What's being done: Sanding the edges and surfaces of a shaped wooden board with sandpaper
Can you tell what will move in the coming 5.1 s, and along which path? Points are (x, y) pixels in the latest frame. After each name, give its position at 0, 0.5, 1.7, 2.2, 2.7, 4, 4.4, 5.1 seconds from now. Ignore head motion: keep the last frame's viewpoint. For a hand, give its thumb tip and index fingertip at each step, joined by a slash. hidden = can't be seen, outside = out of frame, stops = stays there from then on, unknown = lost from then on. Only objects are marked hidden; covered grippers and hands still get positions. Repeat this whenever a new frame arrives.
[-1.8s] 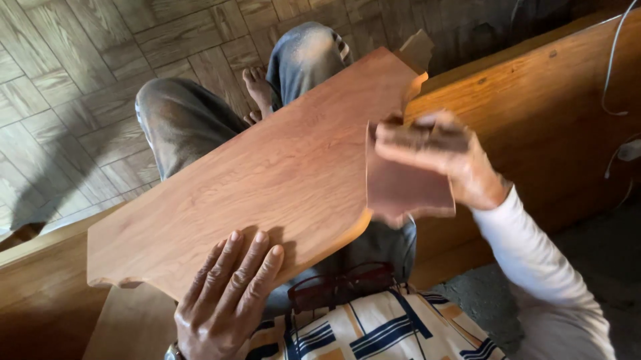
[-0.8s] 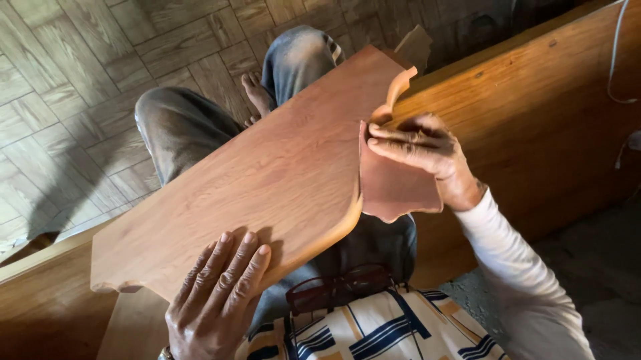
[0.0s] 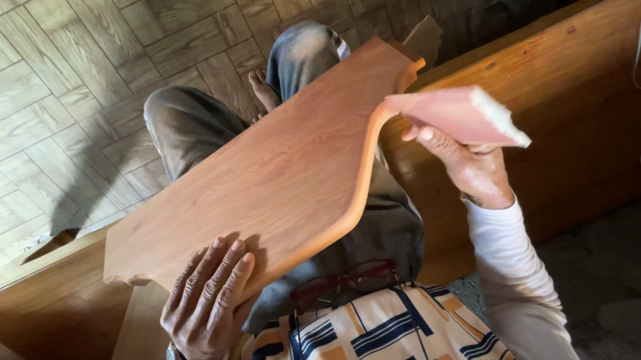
piece of reddish sandpaper: (459, 115) (381, 250) (393, 168) (390, 158) (389, 151) (550, 71) (534, 96) (627, 88)
left hand: (262, 290)/(250, 257) (257, 286)/(230, 258) (249, 274)/(219, 242) (237, 282)/(210, 246) (246, 288)/(213, 249) (203, 311)/(209, 278) (213, 293)/(206, 276) (208, 303)/(219, 266)
right hand: (422, 133)/(413, 115) (377, 211)/(352, 203) (386, 170)/(377, 120) (390, 157)/(374, 126) (375, 151)/(374, 106) (544, 79)/(523, 64) (486, 140)/(465, 114) (533, 102)/(582, 69)

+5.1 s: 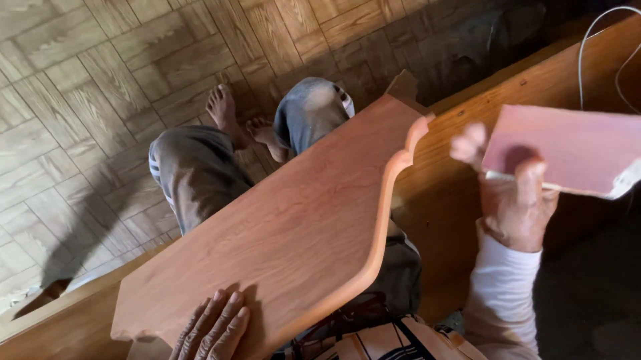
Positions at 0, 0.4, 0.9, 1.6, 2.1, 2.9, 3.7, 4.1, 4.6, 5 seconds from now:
shaped wooden board: (280, 240) (276, 236) (271, 234) (284, 221) (298, 216) (289, 217) (261, 235) stops
piece of reddish sandpaper: (563, 150) (463, 239) (457, 215) (511, 144) (462, 168) (461, 157) (452, 148) (434, 279) (402, 275) (411, 218)
left hand: (239, 347)/(246, 311) (236, 339)/(236, 296) (253, 324)/(232, 283) (244, 318)/(253, 288) (260, 317)/(251, 281) (278, 330)/(255, 283) (272, 319)/(272, 298) (264, 327)/(268, 290) (261, 333)/(264, 287) (253, 338)/(263, 288)
right hand: (497, 160)/(529, 135) (457, 260)/(359, 212) (452, 231)/(367, 199) (464, 154)/(463, 129) (436, 172)/(429, 153) (432, 159)/(422, 134) (431, 149)/(431, 131) (401, 227)/(400, 234) (385, 218)/(380, 211) (390, 209)/(388, 203)

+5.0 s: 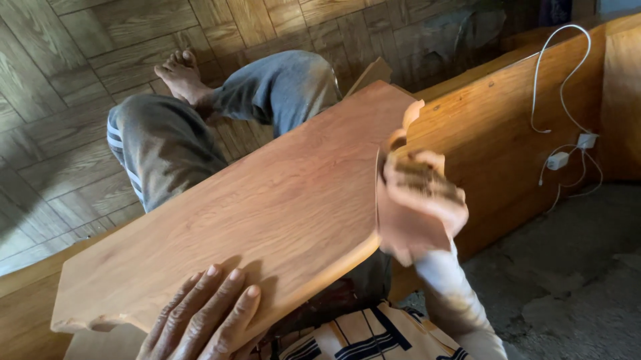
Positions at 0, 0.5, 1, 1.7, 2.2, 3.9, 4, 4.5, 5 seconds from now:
shaped wooden board: (250, 224) (253, 222) (252, 227) (261, 219) (264, 219) (270, 214) (274, 213) (260, 212) (254, 216)
piece of reddish sandpaper: (411, 212) (415, 212) (411, 249) (416, 244) (415, 219) (506, 130) (490, 115) (449, 94) (431, 86)
left hand: (243, 345)/(252, 287) (242, 329)/(248, 281) (266, 327)/(250, 284) (272, 317)/(252, 276) (271, 314)/(252, 279) (276, 321)/(254, 279) (278, 317)/(256, 277) (231, 325)/(236, 303) (203, 300)/(187, 294)
right hand: (389, 202)/(387, 195) (391, 184)/(389, 180) (380, 169)/(420, 136) (436, 191)/(427, 182) (421, 194)/(407, 180) (460, 139)/(466, 113) (459, 118)/(465, 95) (429, 92)/(438, 80) (408, 84)/(420, 73)

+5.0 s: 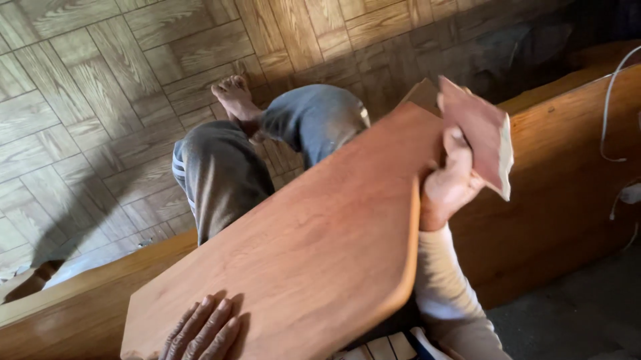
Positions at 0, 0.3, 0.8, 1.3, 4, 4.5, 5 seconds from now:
shaped wooden board: (295, 250) (332, 235) (322, 244) (312, 268) (335, 255) (328, 255) (336, 253)
piece of reddish sandpaper: (477, 134) (443, 36) (476, 196) (431, 258) (468, 252) (420, 275) outside
left hand: (245, 321)/(233, 315) (288, 357)/(284, 308) outside/(284, 309) outside/(298, 314) (333, 324)/(331, 320) (302, 351)/(310, 315) (295, 358)/(308, 316)
right hand: (452, 131)/(465, 120) (421, 52)/(433, 27) (449, 205)/(399, 167) (460, 284)/(413, 207) (431, 254)/(447, 224) (434, 246)/(416, 232) (364, 357)/outside

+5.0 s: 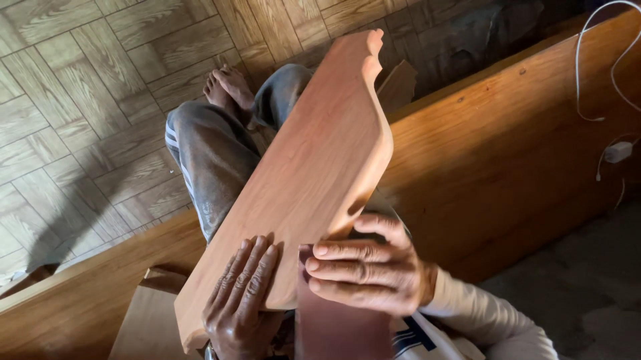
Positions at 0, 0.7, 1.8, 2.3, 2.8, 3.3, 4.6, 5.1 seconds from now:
shaped wooden board: (298, 185) (298, 189) (308, 176) (294, 185) (283, 193) (291, 192) (296, 180) (293, 179)
piece of reddish sandpaper: (343, 312) (372, 241) (410, 163) (381, 200) (354, 266) (345, 298) (367, 233) (374, 192)
left hand: (261, 282)/(275, 247) (265, 294)/(283, 254) (249, 275)/(276, 241) (252, 270)/(276, 239) (238, 275)/(270, 239) (294, 258)/(285, 249) (258, 264)/(266, 236) (252, 260)/(263, 234)
right hand: (328, 276)/(311, 280) (360, 227)/(343, 220) (380, 194)/(390, 132) (358, 171)/(373, 151) (374, 197)/(343, 200) (338, 262)/(338, 242) (365, 156)/(395, 171) (355, 160)/(369, 157)

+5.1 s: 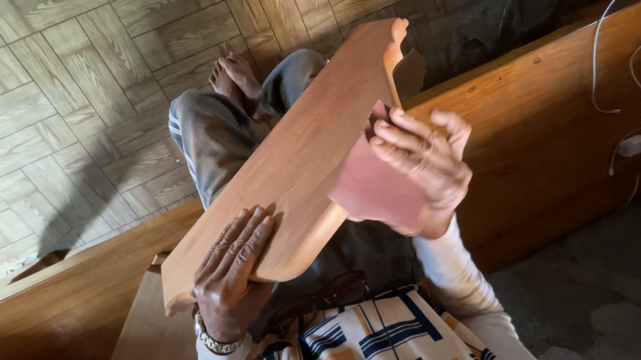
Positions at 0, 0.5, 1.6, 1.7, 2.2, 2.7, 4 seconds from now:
shaped wooden board: (298, 165) (295, 164) (296, 158) (294, 156) (283, 159) (291, 148) (292, 163)
piece of reddish sandpaper: (381, 178) (376, 184) (456, 86) (457, 79) (438, 40) (403, 35) (384, 1)
left hand: (257, 245)/(269, 219) (257, 242)/(262, 218) (238, 246)/(256, 214) (237, 249)/(253, 214) (221, 256)/(257, 214) (319, 230)/(339, 201) (234, 179)/(237, 169)
right hand: (362, 146)/(377, 142) (360, 189)/(364, 153) (419, 107)/(417, 96) (416, 103)/(414, 97) (389, 65)/(391, 44) (373, 49)/(361, 27) (352, 24)/(362, 20)

